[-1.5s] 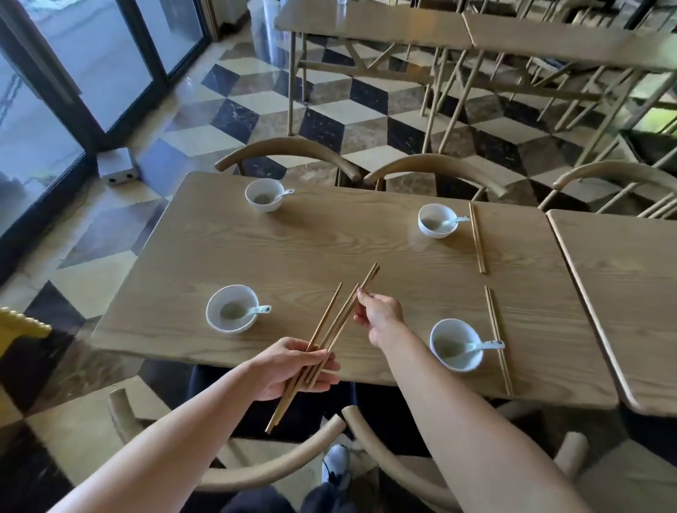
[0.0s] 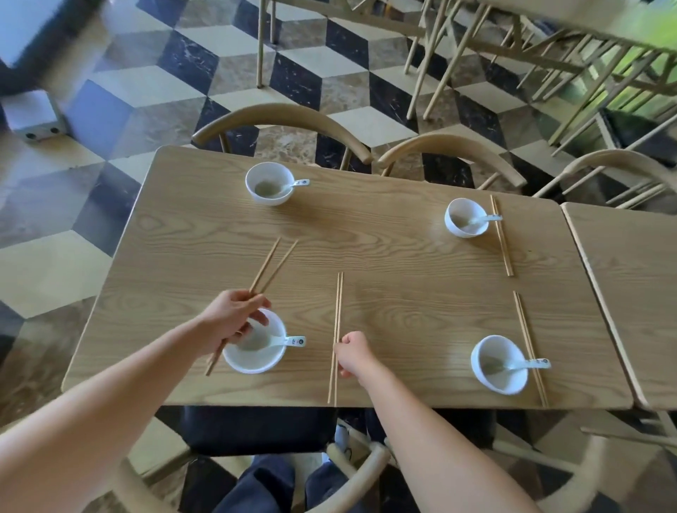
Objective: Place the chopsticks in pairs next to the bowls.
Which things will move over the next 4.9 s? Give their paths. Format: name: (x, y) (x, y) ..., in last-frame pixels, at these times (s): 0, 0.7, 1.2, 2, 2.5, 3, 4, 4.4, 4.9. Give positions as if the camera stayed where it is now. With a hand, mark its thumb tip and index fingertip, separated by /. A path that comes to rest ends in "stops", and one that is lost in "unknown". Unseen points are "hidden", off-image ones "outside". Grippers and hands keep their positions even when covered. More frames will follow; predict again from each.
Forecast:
pair of wooden chopsticks: (248, 303) (190, 315) (198, 314) (196, 309) (197, 313) (201, 315) (193, 301) (283, 331) (397, 389)
left hand: (262, 298)/(268, 309) (191, 316)/(190, 327) (192, 329)/(190, 324) (201, 306)/(202, 322) (201, 310)/(203, 327) (205, 314)/(206, 331) (198, 297)/(199, 317) (287, 324)/(297, 339) (402, 400)/(401, 422)
right hand: (341, 349)/(342, 349) (318, 349)/(332, 346) (325, 354)/(332, 348) (326, 354)/(330, 353) (323, 352)/(330, 352) (324, 350)/(330, 350) (333, 348)/(340, 352) (353, 353)/(355, 365) (409, 367)/(406, 370)

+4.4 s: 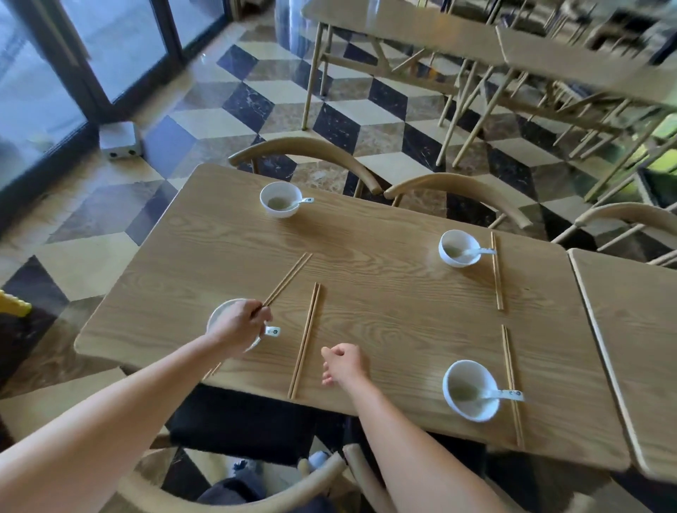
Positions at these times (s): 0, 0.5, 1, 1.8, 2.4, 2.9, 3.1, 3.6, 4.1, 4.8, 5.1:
pair of wooden chopsticks: (258, 314) (343, 374) (318, 367) (346, 307) (340, 234) (333, 231) (332, 230) (328, 230) (324, 228) stops
left hand: (263, 308)/(269, 323) (345, 384)/(342, 406) (290, 397)/(295, 408) (332, 342)/(331, 349) (275, 240)/(261, 229) (236, 259)/(218, 238) stops
right hand: (323, 350)/(322, 361) (357, 356)/(353, 358) (320, 363)/(320, 363) (345, 304)/(344, 306) (335, 242)/(341, 237) (331, 236)/(332, 236) (330, 235)/(331, 236) (325, 230)/(331, 232) (321, 229)/(327, 229) stops

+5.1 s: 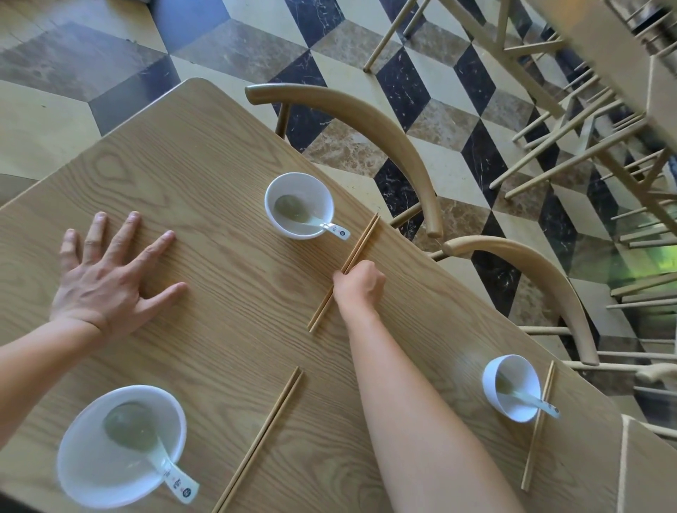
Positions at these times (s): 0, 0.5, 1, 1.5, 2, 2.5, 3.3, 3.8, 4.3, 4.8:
pair of wooden chopsticks: (255, 445) (255, 445) (245, 462) (241, 455) (236, 454) stops
right hand: (341, 271)/(348, 276) (334, 334)/(334, 342) (234, 458)/(245, 464) (237, 462)/(240, 461) (234, 459)/(235, 462) (230, 459)/(235, 460) (259, 446)/(257, 451) (340, 303)/(341, 309) (332, 285)/(342, 291) (332, 286)/(339, 292)

